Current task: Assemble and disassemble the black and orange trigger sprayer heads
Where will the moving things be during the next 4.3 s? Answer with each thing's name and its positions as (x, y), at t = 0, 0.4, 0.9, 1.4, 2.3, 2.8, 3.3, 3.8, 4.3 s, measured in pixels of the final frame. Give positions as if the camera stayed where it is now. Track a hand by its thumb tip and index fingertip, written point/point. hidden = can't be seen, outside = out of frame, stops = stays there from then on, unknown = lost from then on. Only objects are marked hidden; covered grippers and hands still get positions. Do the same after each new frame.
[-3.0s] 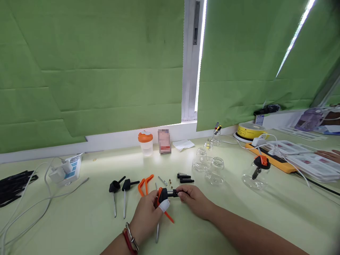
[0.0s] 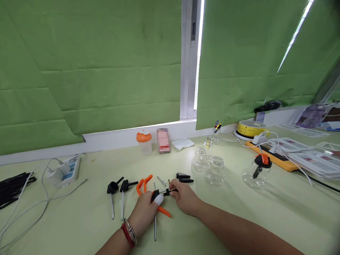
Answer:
black sprayer head with metal spout: (155, 196) (158, 199) (159, 199) (160, 199) (160, 199) (160, 200) (167, 211) (166, 210) (166, 214)
black pump tube: (170, 191) (185, 187) (188, 183) (191, 181) (197, 177) (187, 189) (183, 185) (186, 185) (194, 186)
orange trigger lever: (164, 211) (164, 219) (165, 221) (165, 222) (165, 222) (165, 223) (171, 240) (172, 239) (169, 247)
small metal spring: hidden hidden (184, 188) (187, 185) (190, 184) stops
thin metal piston rod: hidden (167, 198) (168, 198) (169, 198) (168, 198) (168, 199) (176, 211) (175, 208) (176, 216)
left hand: (162, 195)/(157, 204) (165, 199)/(158, 206) (167, 201)/(159, 207) (167, 201)/(158, 207) (167, 202)/(159, 207) (167, 202)/(159, 208) (170, 218)/(162, 220) (170, 217)/(162, 218) (168, 224)/(162, 224)
right hand: (174, 193)/(171, 191) (187, 185)/(187, 188) (187, 182)/(188, 185) (189, 176)/(195, 183) (197, 179)/(195, 180) (189, 191)/(189, 188) (178, 187)/(175, 172) (180, 187)/(178, 170) (164, 201)/(157, 195)

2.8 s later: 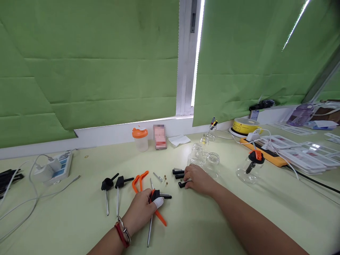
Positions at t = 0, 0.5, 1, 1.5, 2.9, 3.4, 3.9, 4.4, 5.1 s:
black sprayer head with metal spout: (156, 196) (163, 206) (162, 205) (161, 209) (162, 208) (161, 208) (161, 206) (161, 197) (166, 215)
black pump tube: (183, 184) (179, 181) (182, 181) (190, 182) stops
orange trigger lever: (161, 217) (166, 234) (167, 232) (165, 240) (165, 238) (165, 237) (164, 233) (158, 223) (154, 240)
thin metal piston rod: (164, 194) (172, 206) (171, 203) (172, 210) (172, 208) (172, 208) (171, 205) (169, 196) (167, 200)
left hand: (162, 197)/(154, 203) (166, 213)/(158, 215) (166, 212)/(157, 213) (164, 218)/(158, 219) (164, 216)/(158, 217) (164, 216)/(157, 217) (164, 212)/(157, 214) (164, 203)/(164, 206) (162, 231)/(159, 227)
right hand: (185, 186)/(185, 183) (174, 182)/(171, 168) (176, 182)/(174, 165) (160, 196)/(153, 191) (168, 183)/(162, 181) (170, 182)/(164, 179) (170, 183)/(166, 181) (168, 199)/(175, 204) (163, 193)/(166, 194)

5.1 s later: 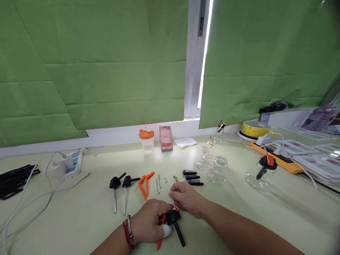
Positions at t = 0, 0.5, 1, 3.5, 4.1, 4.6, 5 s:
black sprayer head with metal spout: (173, 216) (170, 208) (168, 201) (94, 192) stops
black sprayer head with orange trigger: (268, 162) (268, 162) (268, 162) hidden (160, 199) (155, 197) (153, 196)
clear glass bottle: (259, 178) (259, 178) (259, 178) hidden (173, 240) (160, 238) (154, 236)
black pump tube: (260, 174) (260, 174) (260, 174) hidden (169, 236) (159, 234) (154, 232)
orange trigger lever: (160, 241) (161, 224) (161, 209) (139, 184) stops
thin metal piston rod: (173, 202) (166, 186) (161, 188) (161, 188) hidden hidden hidden
right hand: (169, 194)/(173, 195) (172, 191)/(170, 197) (170, 193)/(165, 194) unknown

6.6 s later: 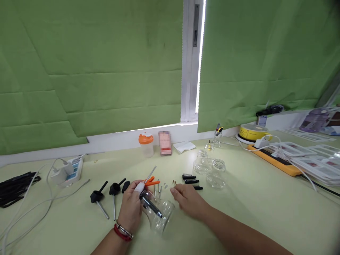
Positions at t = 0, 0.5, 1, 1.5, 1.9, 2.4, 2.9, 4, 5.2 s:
black sprayer head with orange trigger: (142, 193) (143, 193) (142, 193) (142, 195) (143, 195) (134, 189) (138, 192) (154, 194) (158, 198)
clear glass bottle: (160, 214) (167, 194) (167, 196) (166, 197) (167, 200) (169, 186) (243, 178) (235, 178) (235, 178)
black pump tube: (155, 210) (164, 195) (162, 194) (161, 195) (163, 198) (149, 184) (156, 190) (169, 192) (167, 195)
left hand: (145, 183)/(145, 183) (149, 183)/(149, 191) (146, 183)/(146, 191) (147, 182)/(148, 191) (148, 182)/(149, 192) (136, 179)/(137, 187) (140, 181)/(141, 187) (148, 191)/(150, 188) (164, 200)/(159, 208)
right hand: (172, 187)/(172, 198) (173, 201)/(169, 183) (172, 197)/(168, 181) (173, 205)/(167, 185) (173, 198)/(168, 184) (184, 194)/(170, 194) (235, 184)/(252, 177) (174, 194)/(167, 194) (171, 197)/(168, 193)

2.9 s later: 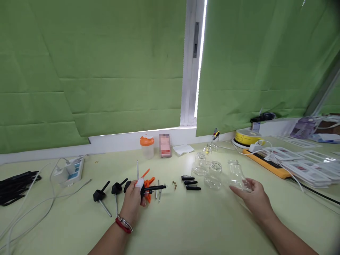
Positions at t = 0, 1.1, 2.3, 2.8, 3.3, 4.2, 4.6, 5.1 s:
black sprayer head with orange trigger: (142, 190) (158, 190) (160, 196) stops
black pump tube: (158, 188) (171, 189) (168, 194) stops
left hand: (144, 179)/(144, 185) (153, 187)/(154, 185) (166, 197)/(161, 205) (165, 197)/(161, 204) stops
right hand: (231, 184)/(247, 178) (176, 190)/(169, 191) (172, 196)/(169, 193) stops

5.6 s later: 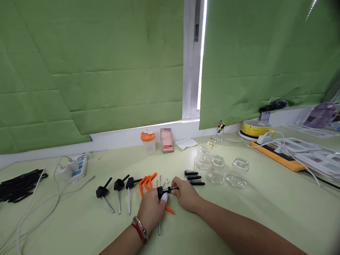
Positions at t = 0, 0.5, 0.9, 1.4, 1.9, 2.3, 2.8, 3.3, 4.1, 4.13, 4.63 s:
black sprayer head with orange trigger: (160, 192) (160, 192) (160, 195) (174, 207) (178, 208) (178, 208) (177, 207) (178, 208) (179, 216) (179, 217) (177, 227)
black pump tube: (171, 189) (171, 189) (181, 185) (190, 183) (192, 181) (197, 174) (192, 186) (185, 188) (185, 190) (185, 190) (186, 197)
left hand: (165, 193)/(162, 201) (164, 193)/(161, 200) (165, 198)/(160, 203) (176, 215)/(171, 214) (179, 219)/(179, 213) (180, 218)/(180, 211) (178, 217)/(180, 208) (176, 219)/(182, 202) (179, 236)/(186, 206) (179, 237)/(186, 207) (154, 199)/(157, 201)
right hand: (175, 191)/(172, 188) (175, 191)/(172, 187) (183, 188)/(183, 188) (188, 182)/(191, 185) (191, 176)/(196, 180) (194, 174)/(199, 178) (192, 186)/(193, 185) (184, 190)/(185, 191) (184, 191)/(185, 192) (184, 191)/(185, 192) (188, 203)/(190, 201)

